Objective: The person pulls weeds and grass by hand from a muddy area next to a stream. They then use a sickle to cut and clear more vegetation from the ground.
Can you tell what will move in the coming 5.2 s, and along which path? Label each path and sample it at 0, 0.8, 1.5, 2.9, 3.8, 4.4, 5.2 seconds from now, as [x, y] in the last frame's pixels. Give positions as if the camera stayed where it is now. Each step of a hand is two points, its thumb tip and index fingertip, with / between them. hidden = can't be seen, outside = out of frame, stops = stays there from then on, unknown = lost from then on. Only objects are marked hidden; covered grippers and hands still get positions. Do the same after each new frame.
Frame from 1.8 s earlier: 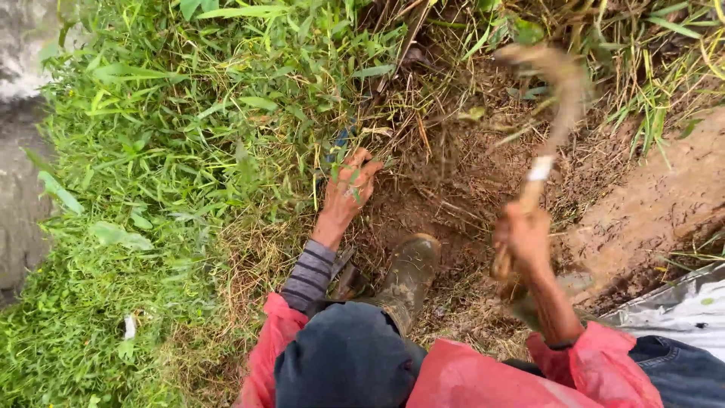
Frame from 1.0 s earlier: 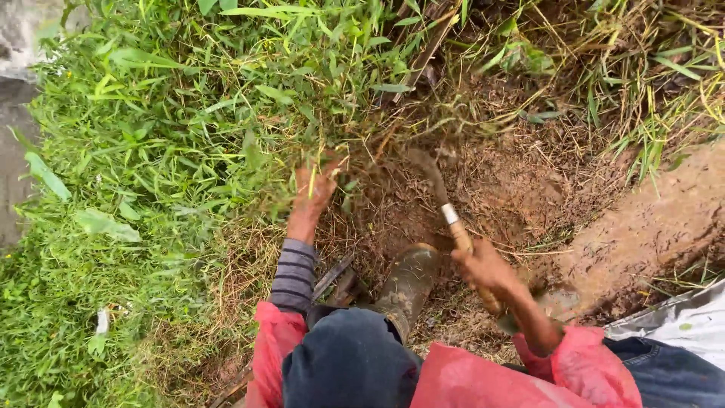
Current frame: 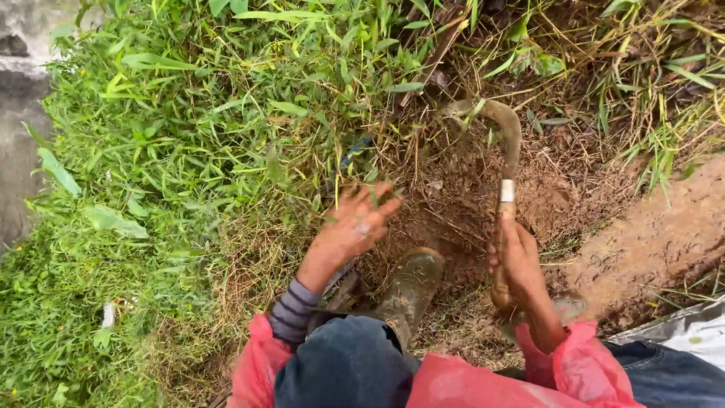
curved sickle with wooden handle: [507, 190] [500, 175] [451, 192] [436, 205] [446, 226] [428, 212] [413, 199]
tangled bunch of grass and weeds: [328, 159] [335, 153] [344, 172] [322, 195] [335, 202] [340, 205] [324, 192]
left hand: [380, 217]/[399, 198] [375, 192]/[383, 157] [380, 209]/[386, 180] [369, 207]/[366, 194] [365, 222]/[370, 217] [364, 233]/[366, 233] [341, 218]/[350, 201]
right hand: [507, 217]/[492, 232] [486, 206]/[473, 224] [448, 221]/[470, 231] [438, 231]/[458, 246] [446, 247]/[464, 271] [440, 234]/[458, 253] [421, 224]/[444, 237]

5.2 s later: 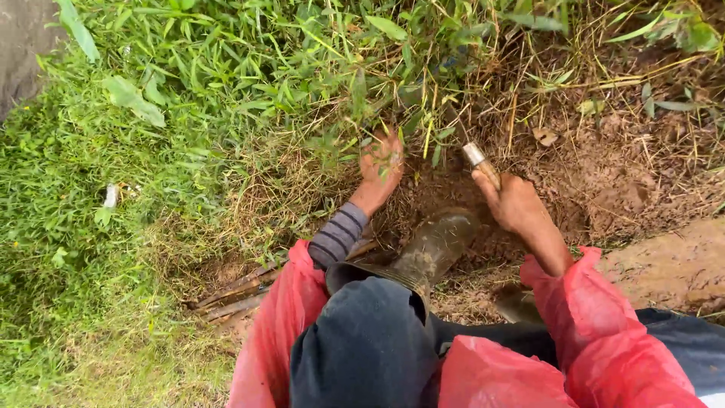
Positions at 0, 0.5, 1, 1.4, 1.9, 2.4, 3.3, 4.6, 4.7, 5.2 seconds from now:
curved sickle with wooden handle: [473, 154] [494, 185] [526, 194] [476, 164] [488, 175] [528, 203] [538, 215] [589, 208] [620, 214] [636, 194]
tangled bunch of grass and weeds: [368, 125] [364, 125] [370, 123] [372, 140] [379, 157] [374, 148] [361, 133] [434, 110] [434, 110] [429, 87]
left hand: [379, 158]/[395, 141] [397, 154]/[388, 158] [382, 158]/[391, 158] [386, 169]/[394, 154] [380, 188]/[406, 179] [417, 207]/[418, 152] [372, 139]/[378, 138] [529, 157]/[547, 141] [554, 116]/[587, 91] [501, 135]/[533, 106]
right hand: [476, 184]/[494, 204] [491, 212]/[507, 235] [522, 228]/[543, 253] [494, 190]/[505, 206] [506, 206]/[516, 228] [528, 234]/[531, 249] [539, 242]/[544, 241] [576, 236]/[556, 251] [599, 241]/[575, 257] [613, 218]/[588, 234]

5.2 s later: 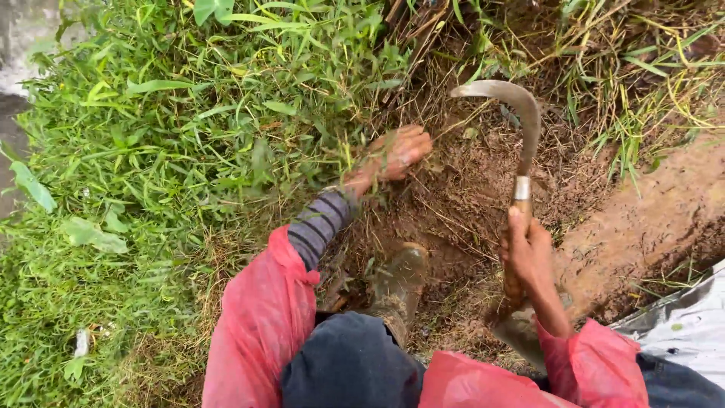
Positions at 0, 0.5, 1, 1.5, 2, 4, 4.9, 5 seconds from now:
curved sickle with wooden handle: [522, 188] [470, 183] [446, 187] [443, 198] [516, 186] [489, 199] [383, 178] [404, 179]
tangled bunch of grass and weeds: [346, 153] [337, 157] [337, 159] [334, 169] [315, 184] [362, 189] [294, 139] [303, 141]
left hand: [419, 173]/[433, 144] [392, 179]/[403, 154] [382, 189]/[397, 151] [376, 198]/[383, 165] [366, 211]/[372, 189] [421, 206]/[422, 188] [325, 168]/[320, 106] [328, 174]/[320, 130]
right hand: [514, 212]/[504, 230] [467, 201]/[465, 217] [449, 208]/[458, 229] [442, 219]/[452, 247] [495, 211]/[477, 237] [495, 226]/[487, 251] [383, 198]/[399, 218] [405, 203]/[417, 217]

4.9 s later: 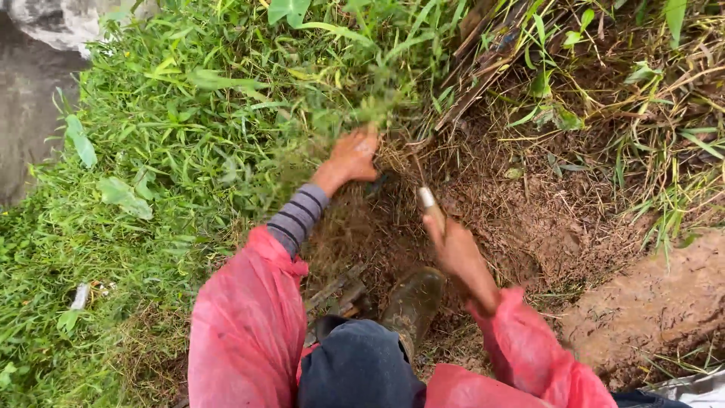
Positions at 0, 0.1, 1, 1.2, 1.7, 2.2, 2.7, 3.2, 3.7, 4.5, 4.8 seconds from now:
curved sickle with wooden handle: [427, 197] [448, 202] [458, 223] [453, 219] [482, 218] [459, 247] [450, 225] [488, 239] [408, 227] [401, 181] [371, 191]
tangled bunch of grass and weeds: [346, 142] [351, 145] [355, 161] [360, 166] [351, 180] [357, 227] [340, 246] [340, 218] [318, 196] [278, 177] [265, 200]
left hand: [368, 176]/[377, 116] [368, 181]/[370, 138] [386, 185]/[378, 164] [389, 194]/[380, 177] [381, 210]/[368, 182] [384, 234]/[381, 226] [374, 285]/[370, 244] [382, 256]/[367, 211] [341, 210]/[336, 189] [288, 197]/[269, 171] [271, 219]/[261, 207]
right hand: [424, 216]/[433, 240] [445, 226]/[451, 242] [446, 242]/[450, 270] [443, 246]/[451, 271] [469, 244]/[473, 270] [452, 257]/[459, 284] [450, 249]/[460, 275] [484, 269]/[487, 290] [423, 244]/[419, 257] [383, 216]/[383, 236] [360, 225]/[362, 240]

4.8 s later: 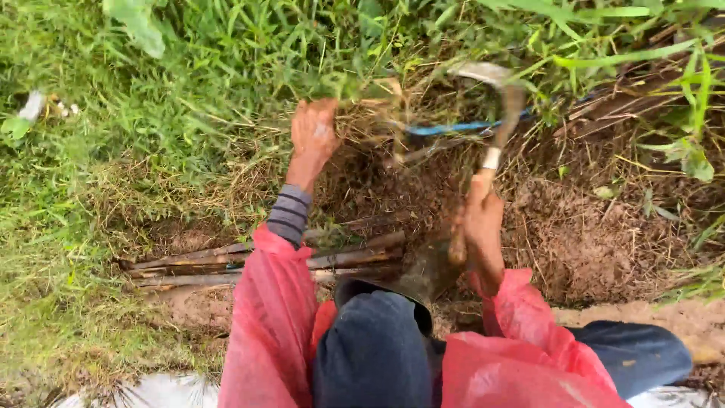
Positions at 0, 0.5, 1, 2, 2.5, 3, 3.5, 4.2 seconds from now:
curved sickle with wooden handle: [492, 160] [430, 171] [564, 198] outside outside outside outside outside
tangled bunch of grass and weeds: [340, 108] [342, 118] [388, 108] hidden hidden hidden hidden hidden
left hand: [338, 132]/[334, 114] [349, 147]/[347, 117] [386, 160]/[388, 124] outside outside outside outside outside
right hand: [463, 191]/[450, 205] [425, 188]/[427, 205] [547, 229]/[537, 241] outside outside outside outside outside

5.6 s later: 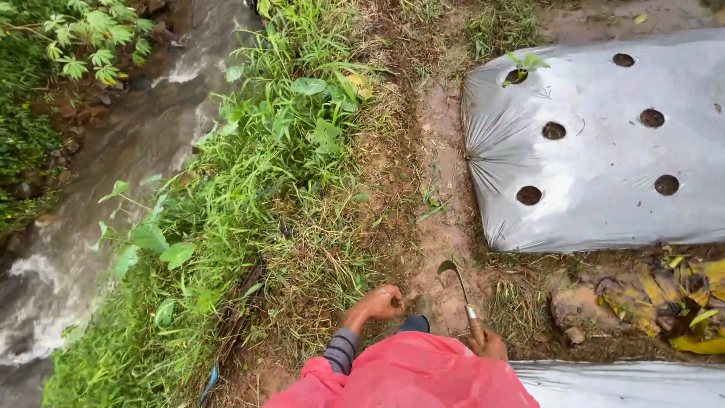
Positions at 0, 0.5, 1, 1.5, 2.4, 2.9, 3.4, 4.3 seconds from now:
curved sickle with wooden handle: [470, 313] [504, 213] [470, 124] [427, 127] [391, 167] [407, 158] [377, 172] [400, 151]
left hand: [398, 311]/[399, 308] [416, 250]/[408, 247] [432, 197]/[430, 205] [378, 171]/[376, 169] [356, 165]/[358, 156] [346, 169]/[344, 171] [333, 178]/[333, 184] [343, 174]/[344, 170]
right hand: [468, 340]/[476, 334] [499, 230]/[508, 239] [477, 131]/[480, 137] [433, 135]/[435, 134] [386, 173]/[388, 178] [398, 170]/[399, 172] [377, 176]/[377, 179] [388, 167]/[388, 168]

